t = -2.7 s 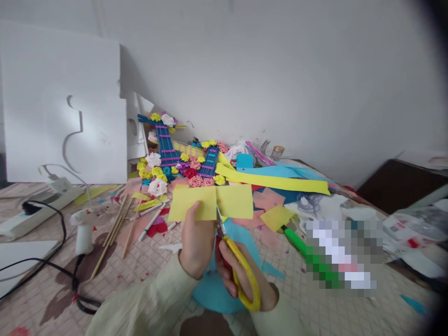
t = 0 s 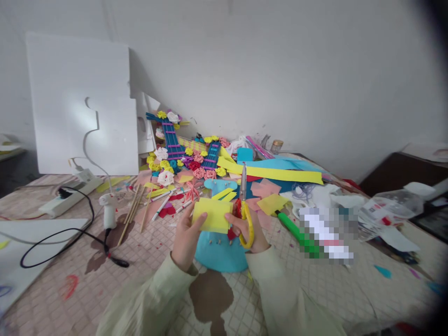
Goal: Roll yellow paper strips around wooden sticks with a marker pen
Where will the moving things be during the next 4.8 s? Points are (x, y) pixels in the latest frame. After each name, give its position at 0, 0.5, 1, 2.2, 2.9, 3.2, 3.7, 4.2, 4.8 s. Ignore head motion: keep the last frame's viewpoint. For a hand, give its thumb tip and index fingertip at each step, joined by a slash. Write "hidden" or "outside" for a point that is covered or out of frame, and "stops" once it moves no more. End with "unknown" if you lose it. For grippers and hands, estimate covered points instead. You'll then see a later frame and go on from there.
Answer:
scissors with red and yellow handles: (243, 206) (242, 207) (242, 207) (269, 195) (267, 180) (286, 180) (288, 193) (288, 197) (284, 196)
small yellow paper rectangles: (211, 215) (211, 216) (211, 217) (244, 205) (255, 186) stops
left hand: (208, 213)/(202, 200) (204, 214)/(205, 212) (205, 216)/(203, 212) (196, 220)/(195, 213) (204, 235)/(209, 225) (206, 238)/(211, 229) (205, 236)/(211, 227) (206, 238)/(212, 229) (207, 239)/(214, 234)
right hand: (225, 214)/(232, 215) (226, 214)/(232, 213) (226, 212)/(232, 212) (259, 195)/(258, 195) (262, 177)/(263, 175) (279, 182)/(281, 179) (286, 196)/(287, 194) stops

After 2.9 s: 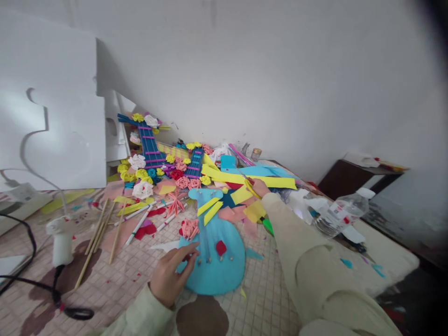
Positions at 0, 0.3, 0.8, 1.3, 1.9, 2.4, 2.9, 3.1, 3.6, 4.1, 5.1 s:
scissors with red and yellow handles: (251, 188) (267, 187) (269, 199) (269, 203) (266, 201) (273, 196) (255, 185) (250, 188) (231, 184) hidden hidden
folded yellow paper piece: (255, 211) (255, 211) (255, 211) (255, 211) (255, 211) (255, 211) (236, 205) (227, 202) (203, 194) (205, 200) (211, 213)
left hand: (193, 257)/(199, 245) (196, 261)/(202, 249) (195, 258)/(200, 246) (196, 261)/(202, 249) (198, 262)/(205, 254) (199, 264)/(206, 257) (198, 264)/(205, 257) (197, 264)/(204, 256) (201, 267)/(209, 261) (202, 269)/(211, 263) (203, 270)/(211, 265)
right hand: (245, 185)/(247, 183) (261, 189)/(262, 186) (268, 203)/(268, 200) (268, 206)/(269, 204) (266, 204)/(268, 201) (266, 196)/(265, 197) (240, 188)/(246, 188) (239, 185)/(235, 188) (216, 182)/(212, 183) unknown

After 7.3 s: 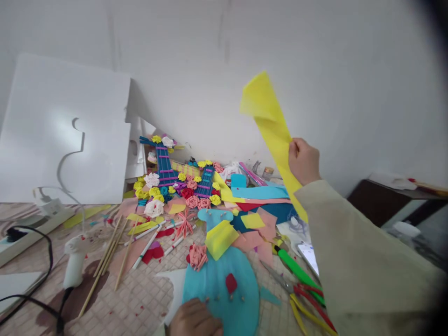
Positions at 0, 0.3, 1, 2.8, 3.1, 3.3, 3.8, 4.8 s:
scissors with red and yellow handles: (298, 297) (298, 297) (298, 297) (298, 297) (298, 297) (298, 297) (298, 297) outside
long folded yellow paper sheet: (281, 149) (284, 193) outside outside outside outside (209, 333) outside
left hand: (218, 328)/(222, 326) (206, 331)/(212, 284) outside/(198, 272) (179, 276)/(183, 271) (179, 312)/(181, 309) (178, 310)/(177, 303) (175, 334)/(175, 327) outside
right hand: (291, 146)/(285, 146) (294, 168)/(281, 171) (231, 246)/(226, 237) outside/(193, 309) outside/(202, 306) (229, 310)/(226, 291) (298, 303)/(293, 292) outside

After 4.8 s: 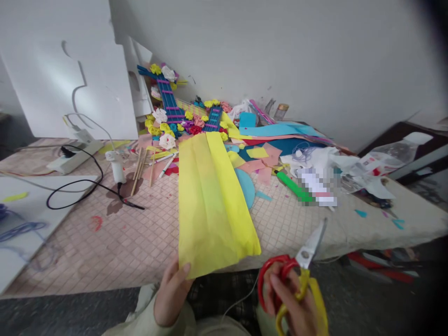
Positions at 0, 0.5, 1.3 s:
scissors with red and yellow handles: (298, 275) (292, 265) (285, 251)
left hand: (190, 261)/(194, 248) (201, 248)/(201, 232) (200, 245)/(203, 235)

